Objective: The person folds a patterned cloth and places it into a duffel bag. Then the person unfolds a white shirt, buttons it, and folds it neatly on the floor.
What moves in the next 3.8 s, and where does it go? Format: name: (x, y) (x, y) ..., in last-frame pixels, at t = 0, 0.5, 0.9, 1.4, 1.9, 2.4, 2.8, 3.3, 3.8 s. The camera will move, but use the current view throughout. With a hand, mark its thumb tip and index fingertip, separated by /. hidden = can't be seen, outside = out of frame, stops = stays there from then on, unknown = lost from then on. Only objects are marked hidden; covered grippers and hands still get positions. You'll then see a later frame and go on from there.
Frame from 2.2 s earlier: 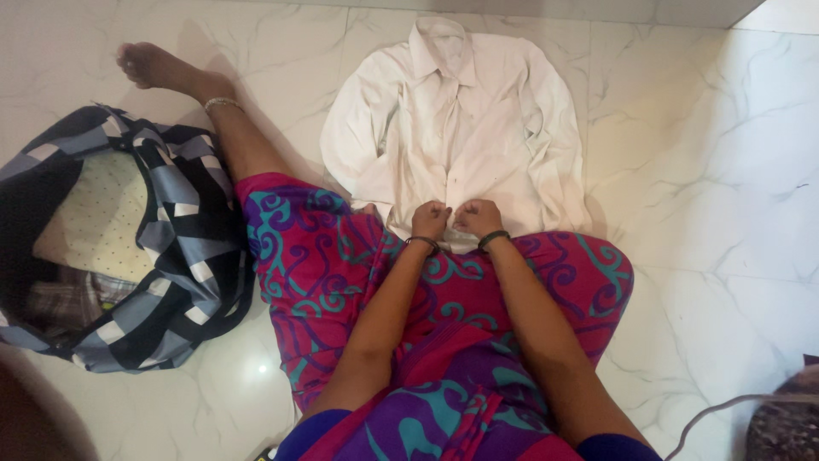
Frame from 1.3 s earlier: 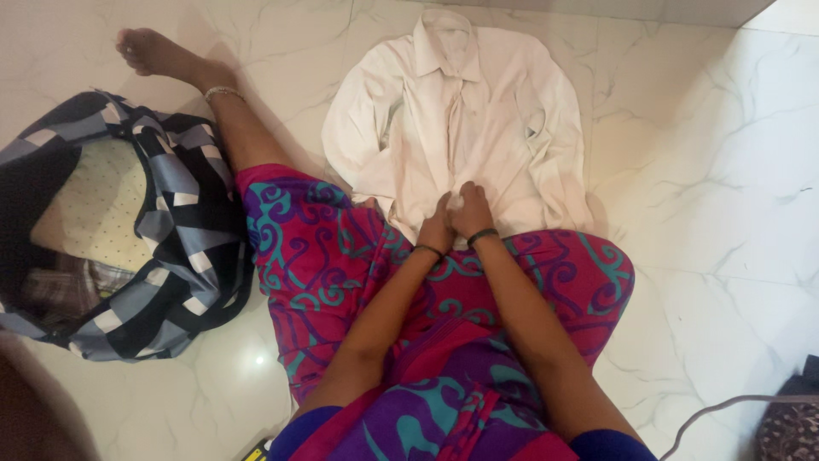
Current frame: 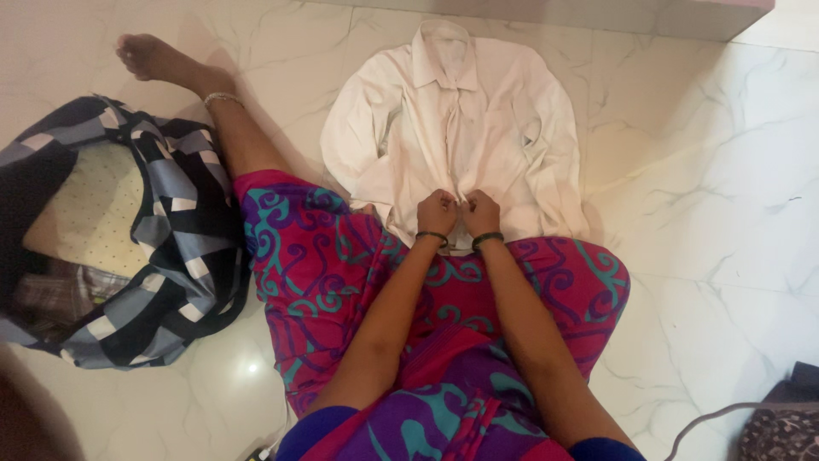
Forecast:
left hand: (452, 201)/(451, 199) (453, 199)/(451, 198) (452, 196)/(450, 195) (455, 196)/(452, 194) (455, 195)/(451, 200) (454, 196)/(448, 200) (463, 236)/(459, 214) (448, 227)/(445, 232) (450, 215)/(446, 211)
right hand: (465, 201)/(468, 199) (463, 196)/(468, 191) (463, 197)/(466, 198) (462, 198)/(465, 197) (459, 201)/(465, 201) (464, 203)/(462, 203) (463, 202)/(460, 196) (470, 204)/(473, 204) (462, 219)/(472, 206)

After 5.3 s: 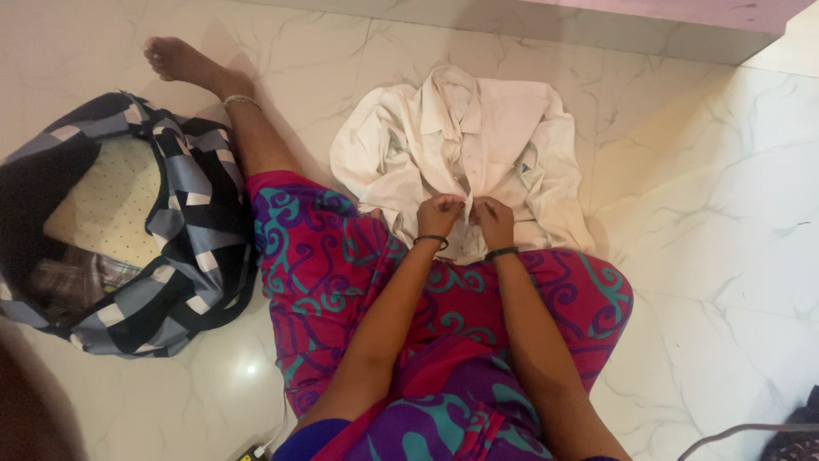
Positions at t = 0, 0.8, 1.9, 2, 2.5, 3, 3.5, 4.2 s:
left hand: (461, 204)/(462, 202) (464, 212)/(457, 205) (446, 226)/(446, 223) (447, 227)/(445, 226) (452, 219)/(449, 216) (464, 207)/(464, 206) (465, 204)/(463, 202) (465, 207)/(455, 214)
right hand: (475, 203)/(471, 204) (477, 212)/(477, 211) (460, 228)/(474, 213) (465, 225)/(474, 215) (481, 207)/(487, 202) (474, 205)/(481, 199) (475, 205)/(480, 196) (469, 211)/(476, 205)

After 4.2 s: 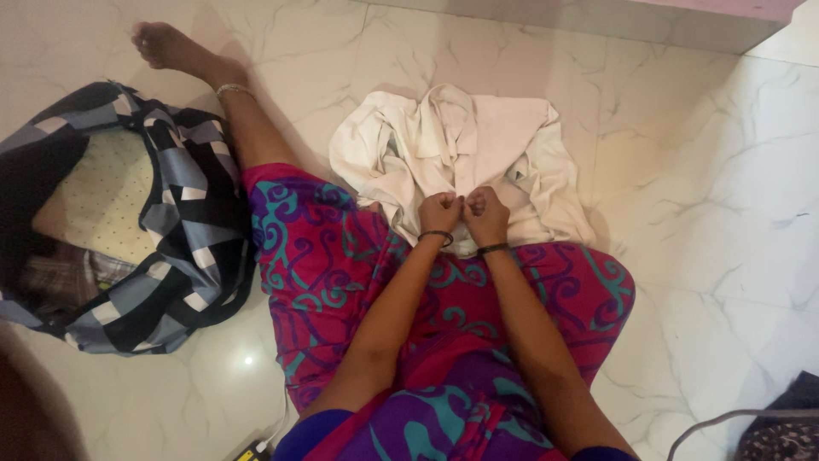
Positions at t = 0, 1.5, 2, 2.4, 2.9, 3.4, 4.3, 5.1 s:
left hand: (462, 199)/(452, 207) (445, 209)/(442, 207) (455, 195)/(450, 197) (456, 194)/(451, 194) (457, 193)/(454, 193) (461, 196)/(459, 196) (457, 202)/(452, 201) (446, 178)/(442, 176)
right hand: (467, 203)/(474, 197) (467, 203)/(469, 199) (471, 191)/(478, 183) (467, 193)/(477, 180) (466, 194)/(474, 182) (467, 196)/(481, 179) (478, 186)/(466, 173) (477, 175)/(474, 168)

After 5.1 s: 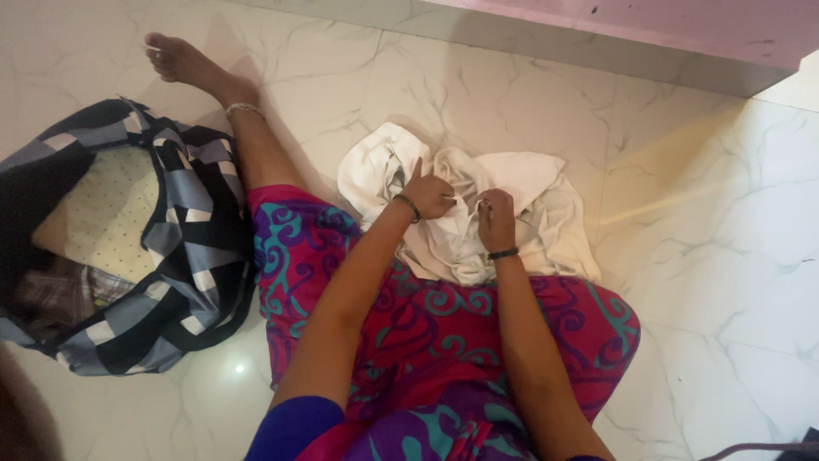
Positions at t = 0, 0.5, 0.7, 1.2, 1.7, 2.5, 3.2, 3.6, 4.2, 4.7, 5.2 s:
white long-sleeved shirt: (471, 202) (470, 215) (471, 217) stops
left hand: (452, 203)/(448, 200) (435, 230)/(434, 232) (433, 247)/(432, 249) (432, 258)/(432, 259) (439, 264)/(437, 266) (437, 272)/(436, 268) (431, 267)/(429, 258) (432, 265)/(431, 265) (436, 267)/(431, 269) (434, 280)/(434, 267) (434, 277)/(434, 266)
right hand: (483, 202)/(481, 195) (475, 230)/(471, 211) (471, 245)/(466, 227) (453, 278)/(450, 271) (448, 278)/(451, 268) stops

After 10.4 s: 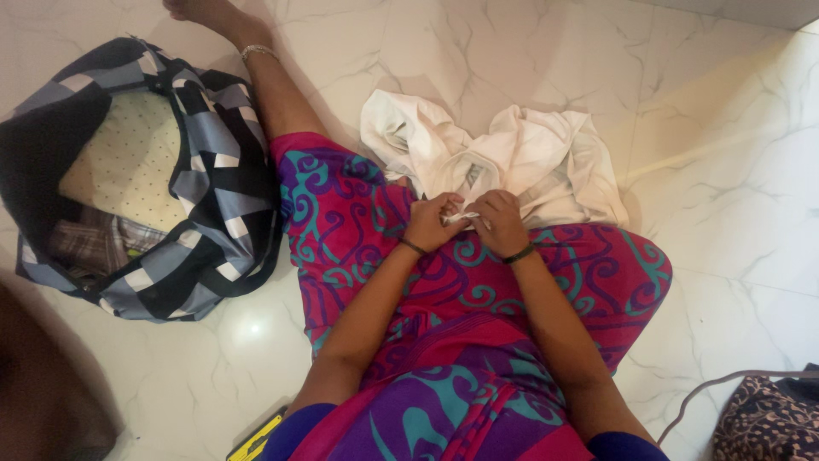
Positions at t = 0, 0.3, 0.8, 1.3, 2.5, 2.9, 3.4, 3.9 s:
white long-sleeved shirt: (494, 164) (489, 164) (474, 166) (497, 160) (498, 164) (497, 168) (490, 172) (485, 169)
left hand: (462, 222)/(458, 204) (422, 187)/(421, 182) (379, 177)/(372, 170) (357, 177)/(361, 166) (459, 187)/(436, 156) (414, 174)/(420, 146) (368, 177)/(354, 159) (454, 211)/(451, 193)
right hand: (472, 219)/(470, 207) (503, 196)/(508, 174) (553, 177)/(579, 153) (658, 162)/(642, 137) (509, 178)/(513, 169) (524, 181)/(524, 150) (526, 181)/(529, 164) (587, 164)/(598, 160)

